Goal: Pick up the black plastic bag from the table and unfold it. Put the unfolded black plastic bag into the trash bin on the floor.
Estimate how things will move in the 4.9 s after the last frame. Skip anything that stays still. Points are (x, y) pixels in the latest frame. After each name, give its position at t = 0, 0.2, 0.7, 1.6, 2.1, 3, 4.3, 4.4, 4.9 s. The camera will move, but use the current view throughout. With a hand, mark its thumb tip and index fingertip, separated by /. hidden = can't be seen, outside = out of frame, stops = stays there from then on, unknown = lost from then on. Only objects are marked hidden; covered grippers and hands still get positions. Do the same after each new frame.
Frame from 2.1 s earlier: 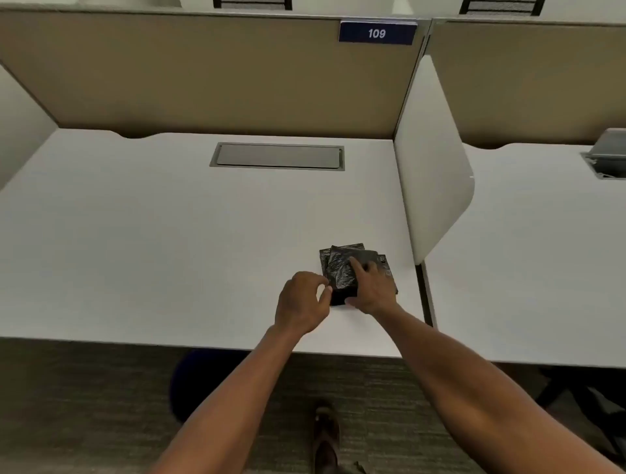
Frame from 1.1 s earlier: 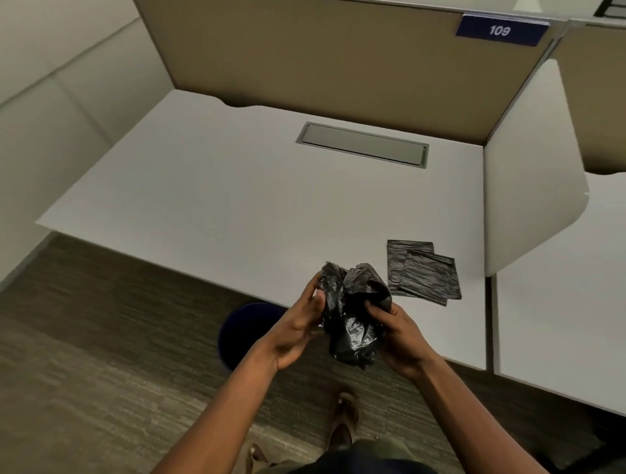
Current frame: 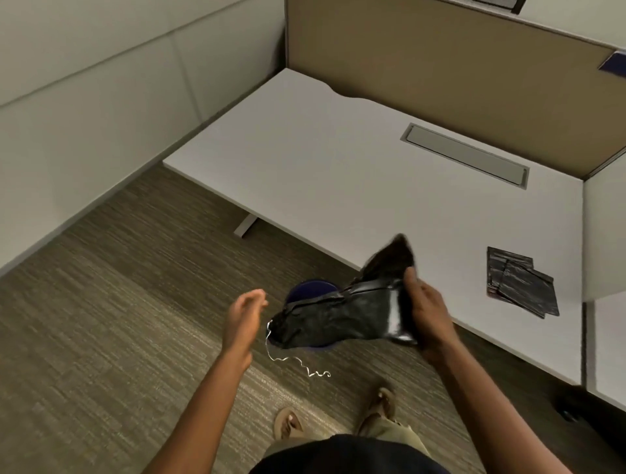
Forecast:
black plastic bag: (352, 311) (332, 311) (332, 277) (332, 286) (321, 301) (308, 271) (314, 291) (314, 295) (315, 328)
left hand: (264, 292)/(265, 292) (343, 281)/(338, 278) (326, 275)/(315, 263) (322, 296)/(311, 289) (268, 299)/(264, 294) (258, 241)/(262, 244) (275, 280)/(282, 281) (275, 291)/(278, 291) (278, 325)/(280, 327)
right hand: (405, 270)/(385, 284) (350, 271)/(327, 297) (350, 244)/(329, 265) (340, 247)/(341, 262) (376, 283)/(370, 274) (367, 248)/(357, 244) (354, 292)/(346, 287) (345, 301)/(339, 297) (349, 325)/(342, 322)

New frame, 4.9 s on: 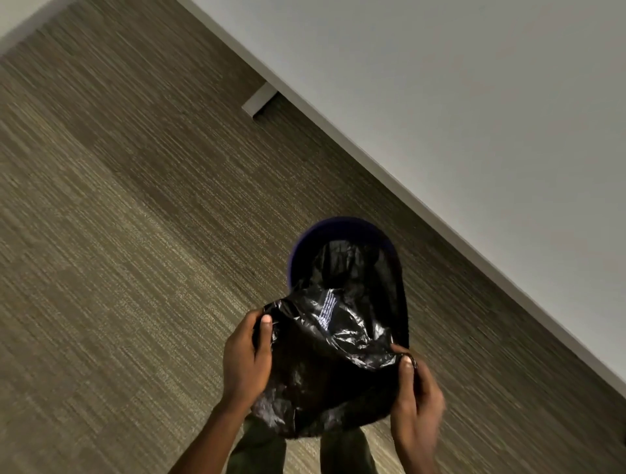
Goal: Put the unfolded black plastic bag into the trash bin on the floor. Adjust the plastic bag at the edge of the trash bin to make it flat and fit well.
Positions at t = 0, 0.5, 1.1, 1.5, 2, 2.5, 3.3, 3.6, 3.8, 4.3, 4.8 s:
black plastic bag: (337, 342) (332, 306) (343, 264) (342, 260) (343, 268) (340, 263) (343, 274) stops
left hand: (266, 317)/(272, 313) (272, 246)/(274, 264) (288, 219)/(285, 225) (288, 214)/(286, 216) (283, 243)/(278, 251) (322, 314)/(322, 286) (329, 353)/(343, 335) (335, 363)/(335, 340) (341, 352)/(339, 338) (292, 300)/(291, 300) (302, 273)/(305, 280)
right hand: (407, 358)/(394, 344) (413, 270)/(415, 272) (403, 248)/(391, 234) (395, 236)/(385, 220) (407, 243)/(402, 250) (385, 268)/(398, 266) (387, 301)/(390, 304) (385, 304)/(389, 310) (391, 311)/(390, 313) (416, 297)/(412, 291) (399, 280)/(402, 276)

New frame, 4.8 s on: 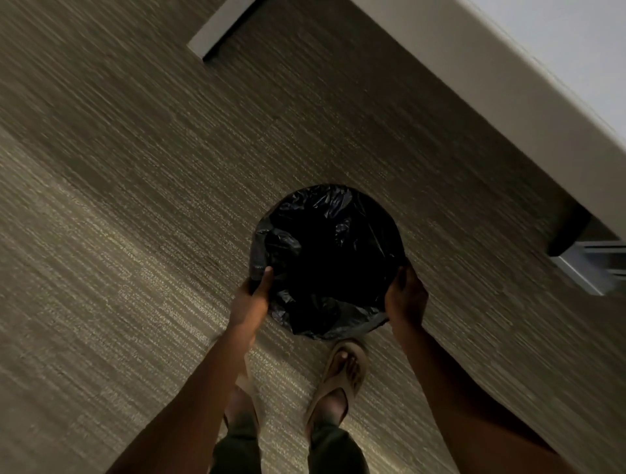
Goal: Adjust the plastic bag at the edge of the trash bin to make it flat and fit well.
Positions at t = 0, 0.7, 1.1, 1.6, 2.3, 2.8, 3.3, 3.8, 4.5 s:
black plastic bag: (329, 260) (324, 262) (326, 259) (328, 259) (328, 263) (328, 263) (284, 219) (217, 139) (186, 131)
round blue trash bin: (329, 261) (329, 261) (329, 261) (329, 261) (328, 265) (328, 265) (283, 221) (216, 141) (187, 134)
left hand: (270, 265)/(276, 274) (318, 310)/(315, 269) (323, 293)/(315, 265) (302, 265)/(306, 229) (296, 295)/(262, 278) (273, 313)/(266, 294) (227, 273)/(223, 260) (164, 187)/(161, 181) (154, 194)/(105, 138)
right hand: (402, 268)/(404, 261) (402, 259)/(397, 266) (353, 283)/(377, 250) (334, 336)/(343, 295) (384, 266)/(403, 260) (376, 305)/(377, 304) (337, 262)/(340, 255) (271, 180)/(275, 179) (232, 152)/(270, 119)

